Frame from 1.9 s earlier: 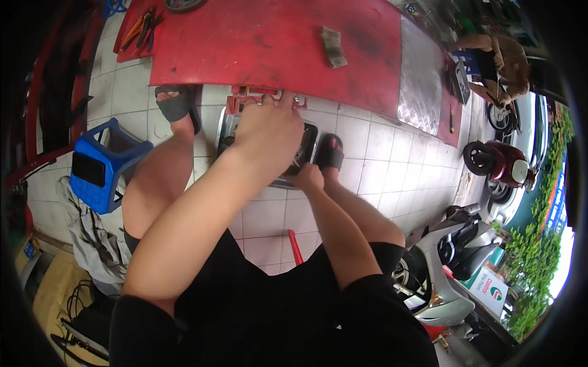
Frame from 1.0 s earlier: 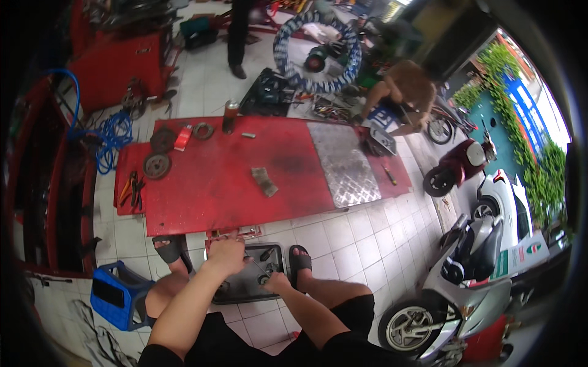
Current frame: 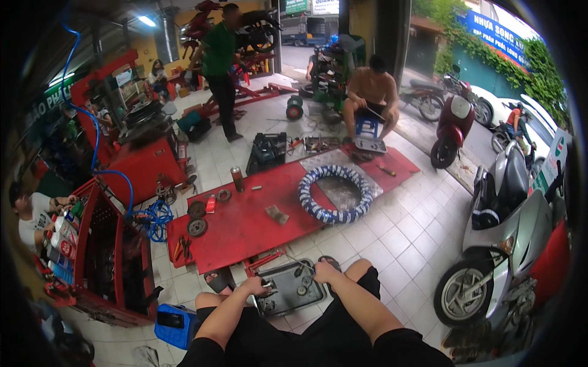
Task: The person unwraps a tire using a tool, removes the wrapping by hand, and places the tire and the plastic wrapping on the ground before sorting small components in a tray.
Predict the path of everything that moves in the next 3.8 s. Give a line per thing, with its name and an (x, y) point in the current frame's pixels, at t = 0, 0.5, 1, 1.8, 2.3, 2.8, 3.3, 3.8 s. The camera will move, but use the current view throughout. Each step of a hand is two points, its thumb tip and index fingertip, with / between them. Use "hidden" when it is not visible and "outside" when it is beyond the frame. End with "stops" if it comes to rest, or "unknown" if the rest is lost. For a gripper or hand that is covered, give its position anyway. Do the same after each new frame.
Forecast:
black motorcycle tire: (335, 194) (335, 194) (335, 194) (335, 194) (333, 194) (344, 176) (354, 147) (367, 124)
blue and white plastic tire wrapping: (335, 194) (335, 194) (335, 194) (335, 194) (333, 194) (344, 176) (354, 147) (367, 124)
yellow and black utility knife: (387, 171) (387, 171) (387, 171) (387, 171) (385, 166) (419, 205) (412, 181) hidden
long screwdriver with blue handle: (312, 267) (310, 280) (306, 297) (323, 309) (323, 309) hidden hidden hidden
left hand: (271, 289)/(264, 285) (276, 297)/(273, 292) (286, 299)/(284, 291) (310, 238)/(305, 244) (313, 225)/(304, 231) (327, 200)/(315, 209) (353, 150)/(341, 159) (375, 138)/(359, 142)
right hand: (314, 277)/(316, 272) (318, 292)/(320, 292) (317, 309)/(318, 305) (375, 188)/(380, 187) (384, 178)/(388, 171) (421, 217)/(421, 218) (411, 191)/(411, 193) (356, 188)/(355, 188)

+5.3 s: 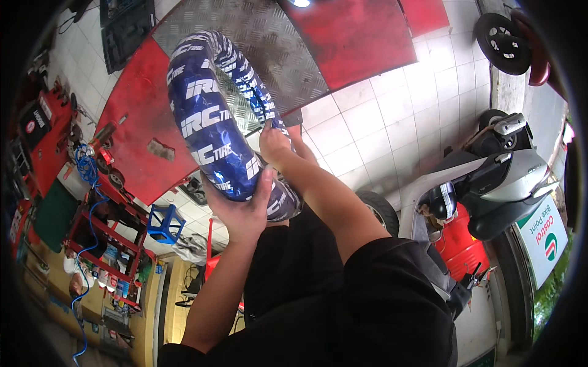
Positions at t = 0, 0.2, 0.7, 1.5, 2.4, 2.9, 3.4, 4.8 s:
black motorcycle tire: (234, 127) (234, 128) (231, 137) (228, 143) (239, 154) (235, 161) (233, 170) (184, 151)
blue and white plastic tire wrapping: (234, 127) (234, 128) (231, 137) (228, 143) (239, 154) (235, 161) (233, 170) (184, 151)
yellow and black utility knife: hidden hidden (296, 167) (284, 147) (286, 155) (280, 161) (279, 168) (191, 171)
left hand: (269, 171)/(220, 153) (268, 174)/(219, 157) (267, 185)/(218, 169) (274, 198)/(217, 178) (283, 211)/(229, 187) (278, 213)/(224, 191) (276, 215)/(225, 192) (161, 184)/(155, 169)
right hand: (264, 142)/(271, 127) (260, 155)/(272, 146) (291, 161)/(289, 166) (276, 138)/(276, 142) (276, 146)/(275, 147) (272, 149)/(271, 150) (271, 153)/(271, 154) (207, 167)/(207, 161)

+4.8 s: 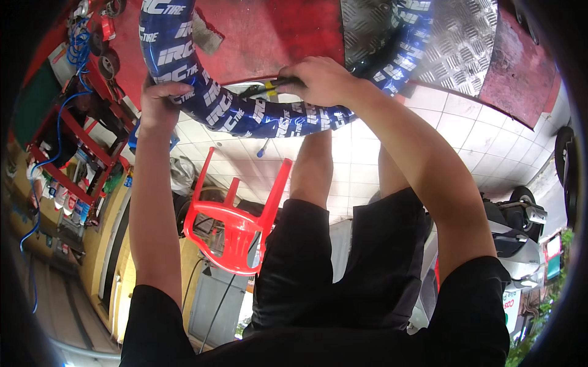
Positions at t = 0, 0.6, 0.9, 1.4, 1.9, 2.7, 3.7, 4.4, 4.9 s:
black motorcycle tire: (287, 41) (285, 42) (286, 40) (286, 45) (291, 43) (288, 38) (304, 37) (311, 37) (315, 40)
blue and white plastic tire wrapping: (287, 41) (285, 42) (286, 40) (286, 45) (291, 43) (288, 38) (304, 37) (311, 37) (315, 40)
yellow and black utility knife: (274, 86) (320, 98) (285, 91) (324, 98) (328, 87) (303, 106) (305, 100) (292, 101) (289, 101)
left hand: (184, 87)/(181, 56) (181, 90)/(180, 58) (180, 84)/(179, 53) (184, 88)/(182, 58) (185, 83)/(183, 56) (189, 92)/(187, 58) (195, 123)/(180, 71) (194, 117)/(185, 63) (202, 113)/(195, 63)
right hand: (285, 91)/(282, 80) (330, 100)/(328, 90) (294, 93)/(295, 83) (337, 102)/(337, 93) (342, 89)/(344, 82) (312, 113)/(321, 106) (332, 108)/(331, 100) (312, 104)/(311, 98) (308, 101)/(302, 95)

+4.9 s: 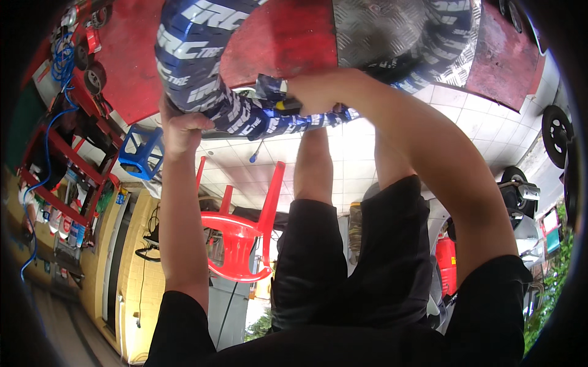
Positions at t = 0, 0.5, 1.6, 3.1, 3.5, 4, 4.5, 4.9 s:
black motorcycle tire: (312, 44) (316, 43) (319, 44) (325, 47) (329, 48) (334, 51) (336, 52) (341, 54)
blue and white plastic tire wrapping: (312, 44) (316, 43) (319, 44) (325, 47) (329, 48) (334, 51) (336, 52) (341, 54)
yellow and black utility knife: (287, 105) (286, 107) (263, 95) (264, 38) (280, 31) (299, 10) (323, 18) (330, 12)
left hand: (203, 123)/(192, 71) (208, 124)/(198, 73) (217, 127)/(203, 77) (229, 77)/(231, 69) (224, 73)/(238, 74) (230, 76)/(245, 77) (231, 80)/(246, 78) (235, 83)/(251, 78)
right hand: (305, 104)/(298, 99) (299, 113)/(294, 105) (273, 118)/(277, 96) (252, 50)/(256, 43) (267, 41)/(270, 36) (282, 19)/(285, 19) (306, 11)/(305, 13) (317, 4)/(312, 8)

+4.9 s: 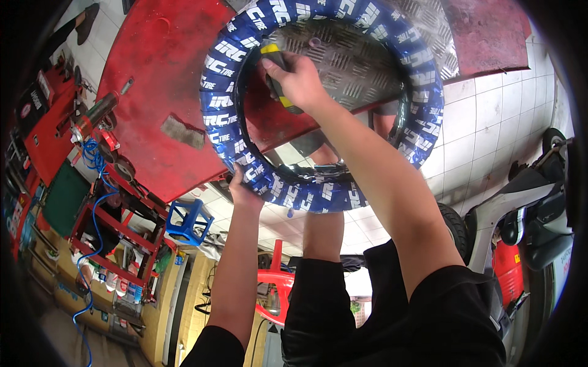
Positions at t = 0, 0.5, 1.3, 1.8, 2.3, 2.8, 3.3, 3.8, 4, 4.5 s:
black motorcycle tire: (322, 99) (324, 99) (323, 100) (321, 103) (325, 98) (330, 96) (326, 92) (322, 87) (322, 85) (339, 82)
blue and white plastic tire wrapping: (322, 99) (324, 99) (323, 100) (321, 103) (325, 98) (330, 96) (326, 92) (322, 87) (322, 85) (339, 82)
yellow and black utility knife: (277, 72) (291, 63) (334, 62) (356, 77) (360, 95) (458, 22) (466, 34) stops
left hand: (234, 163)/(251, 151) (234, 165)/(253, 154) (235, 164)/(253, 153) (235, 164)/(253, 153) (244, 157)/(259, 149) (239, 150)/(246, 144) (260, 106)/(200, 87) (214, 7)/(217, 8) (204, 7)/(206, 7) outside
right hand: (269, 64)/(269, 68) (280, 60)/(279, 61) (326, 54)/(325, 50) (356, 60)/(356, 60) (360, 102)/(365, 89) (451, 23)/(470, 11) outside outside outside outside

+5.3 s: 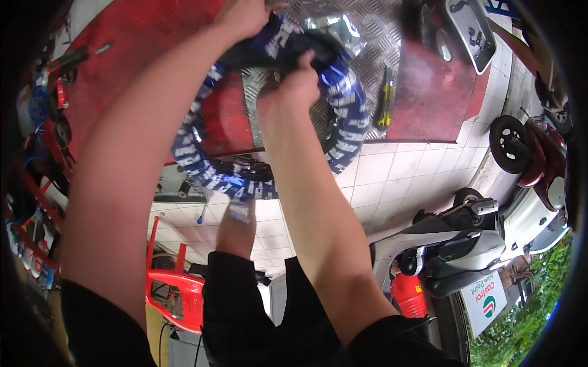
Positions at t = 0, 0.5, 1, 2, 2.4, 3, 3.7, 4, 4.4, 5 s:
black motorcycle tire: (273, 110) (259, 204) (249, 300) (298, 344) (356, 351) (330, 358) outside outside outside hidden
blue and white plastic tire wrapping: (273, 110) (274, 188) (312, 274) (334, 348) (411, 350) (371, 360) hidden outside hidden (65, 200)
left hand: (279, 13)/(267, 11) (164, 173)/(161, 176) (103, 223)/(112, 193) (181, 296)/(185, 287) (204, 315)/(193, 272) (143, 267)/(160, 257) (181, 346)/(177, 296) (194, 327)/(215, 310) (241, 344)/(239, 307) (48, 178)/(56, 164)
right hand: (314, 55)/(304, 47) (278, 240)/(271, 217) outside/(320, 362) outside (454, 365)/outside outside unknown

